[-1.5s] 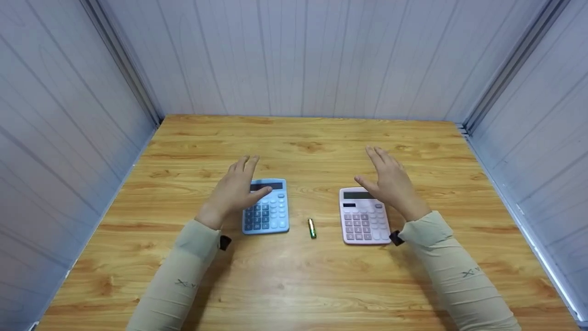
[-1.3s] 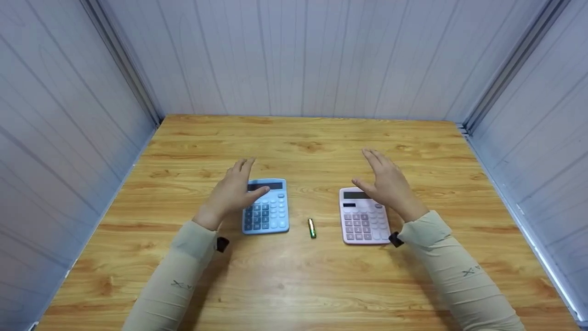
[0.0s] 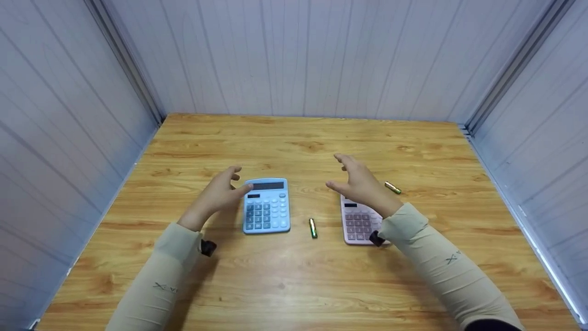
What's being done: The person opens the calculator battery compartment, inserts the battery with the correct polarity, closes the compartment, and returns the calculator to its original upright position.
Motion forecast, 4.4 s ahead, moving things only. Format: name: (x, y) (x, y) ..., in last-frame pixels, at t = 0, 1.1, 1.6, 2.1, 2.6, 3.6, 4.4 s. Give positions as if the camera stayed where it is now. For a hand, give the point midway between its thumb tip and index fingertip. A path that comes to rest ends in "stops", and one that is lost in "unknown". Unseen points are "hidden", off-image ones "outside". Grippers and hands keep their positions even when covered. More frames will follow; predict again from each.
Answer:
light blue calculator: (266, 206) (266, 206) (266, 206) (266, 206) (267, 206) (266, 202) (271, 191)
left hand: (244, 174) (241, 184) (241, 186) (241, 188) (243, 189) (242, 187) (247, 175)
right hand: (327, 167) (300, 180) (293, 187) (288, 191) (283, 197) (282, 194) (288, 180)

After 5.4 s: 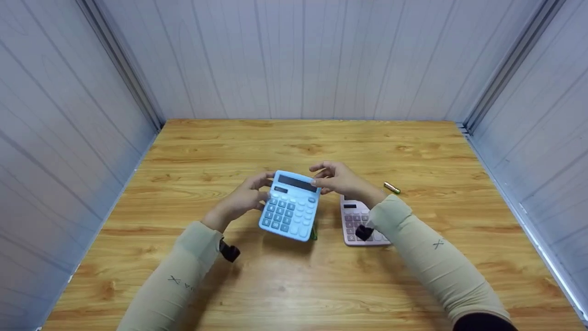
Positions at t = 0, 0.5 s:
light blue calculator: (290, 206) (299, 217)
left hand: (273, 184) (287, 190)
right hand: (307, 175) (308, 189)

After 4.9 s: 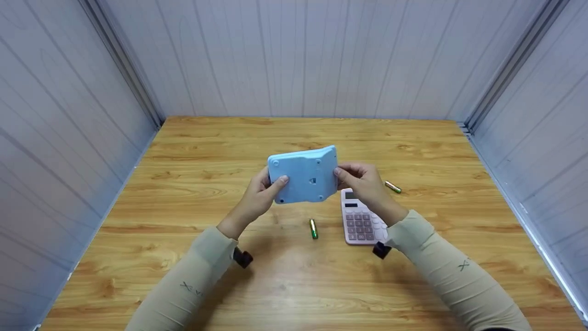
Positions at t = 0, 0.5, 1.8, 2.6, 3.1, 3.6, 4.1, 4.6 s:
light blue battery cover: (320, 177) (318, 177) (322, 175) (329, 178) (327, 181) (324, 182) (315, 204) (306, 230)
right hand: (330, 169) (329, 169) (321, 170) (323, 170) (318, 180) (315, 181) (305, 203) (296, 231)

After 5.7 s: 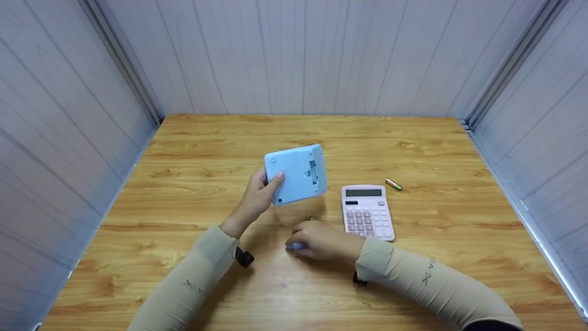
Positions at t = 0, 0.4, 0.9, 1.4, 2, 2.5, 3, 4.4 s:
green and gold battery: (312, 219) (312, 219) (312, 219) (312, 219) (313, 224) (316, 218) (322, 208) (326, 172)
right hand: (287, 249) (287, 248) (296, 230) (305, 224) (312, 226) (313, 220) (321, 208) (318, 172)

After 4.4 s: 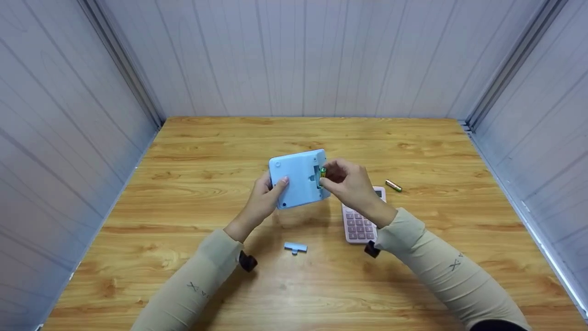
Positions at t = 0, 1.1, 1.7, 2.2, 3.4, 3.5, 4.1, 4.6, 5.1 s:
green and gold battery: (322, 173) (322, 174) (320, 181) (319, 179) (312, 174) stops
right hand: (317, 173) (318, 172) (318, 170) (323, 160) (312, 178) (306, 186) (287, 226) (287, 243) (288, 249)

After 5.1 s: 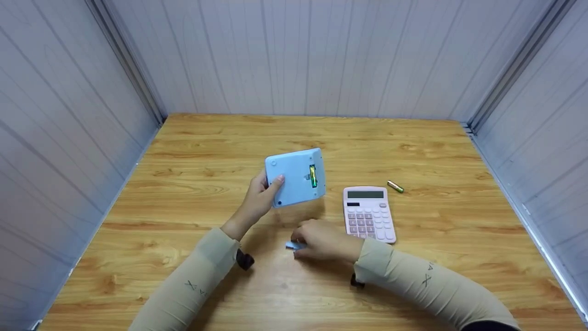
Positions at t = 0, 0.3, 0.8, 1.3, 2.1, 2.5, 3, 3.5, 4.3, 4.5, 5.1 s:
light blue calculator: (296, 178) (296, 179) (297, 179) (297, 179) (300, 180) (299, 181) (301, 182) (300, 181) (300, 180) (301, 180) (308, 171)
light blue battery cover: (295, 246) (295, 247) (297, 235) (305, 202) (319, 180) (320, 181) (320, 180) (319, 177) (319, 176) (320, 177) hidden
left hand: (281, 170) (281, 170) (283, 171) (283, 171) (285, 172) (287, 173) (289, 175) (288, 173) (286, 172) (288, 173) (294, 181)
right hand: (290, 248) (291, 248) (292, 236) (297, 206) (312, 181) (313, 179) (316, 180) (318, 177) (320, 172) (319, 173) (316, 177)

